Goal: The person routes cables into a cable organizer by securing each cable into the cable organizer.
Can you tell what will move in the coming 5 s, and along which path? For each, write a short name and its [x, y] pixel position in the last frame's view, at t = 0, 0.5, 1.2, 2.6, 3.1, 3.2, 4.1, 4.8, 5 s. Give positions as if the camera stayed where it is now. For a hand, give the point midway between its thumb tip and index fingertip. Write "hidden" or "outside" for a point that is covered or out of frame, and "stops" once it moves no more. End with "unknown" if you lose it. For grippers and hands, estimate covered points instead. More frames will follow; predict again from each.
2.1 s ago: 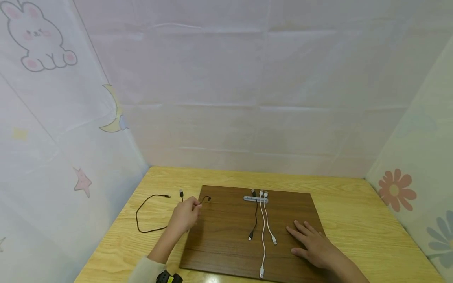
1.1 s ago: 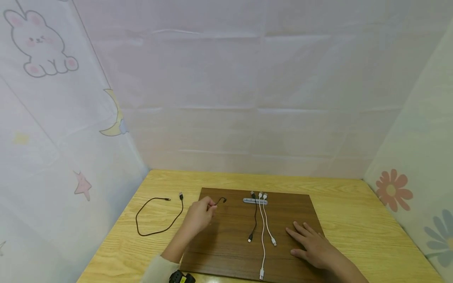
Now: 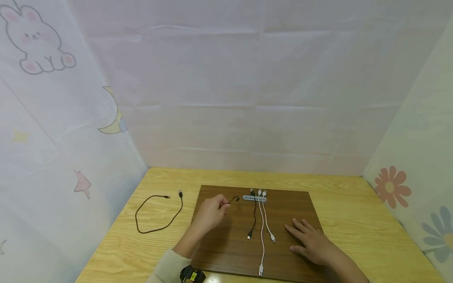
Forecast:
short black USB cable: [229, 204] [233, 204] [239, 205] [252, 214] [252, 209] [252, 209] [250, 206] stops
left hand: [233, 208] [237, 208] [244, 209] [252, 221] [251, 220] [251, 220] [248, 220] stops
right hand: [292, 239] [292, 239] [274, 217] [261, 203] [261, 198] [261, 197] [257, 195] stops

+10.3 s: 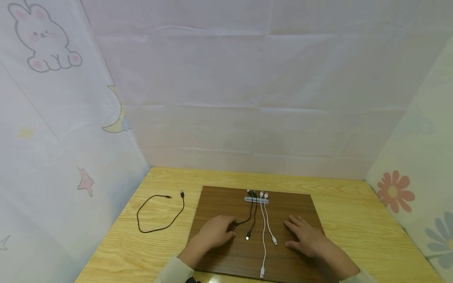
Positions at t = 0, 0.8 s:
left hand: [241, 229] [220, 213]

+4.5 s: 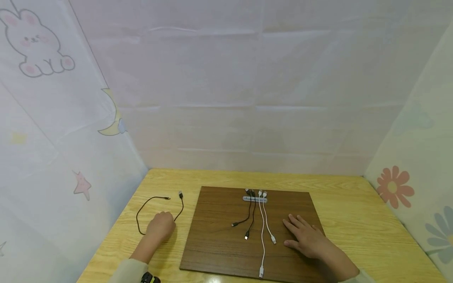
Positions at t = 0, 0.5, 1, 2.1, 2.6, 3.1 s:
long black USB cable: [141, 233] [142, 233] [142, 232] [144, 224] [147, 223] [152, 223]
left hand: [174, 225] [175, 227] [176, 217] [179, 207] [184, 206] [187, 206]

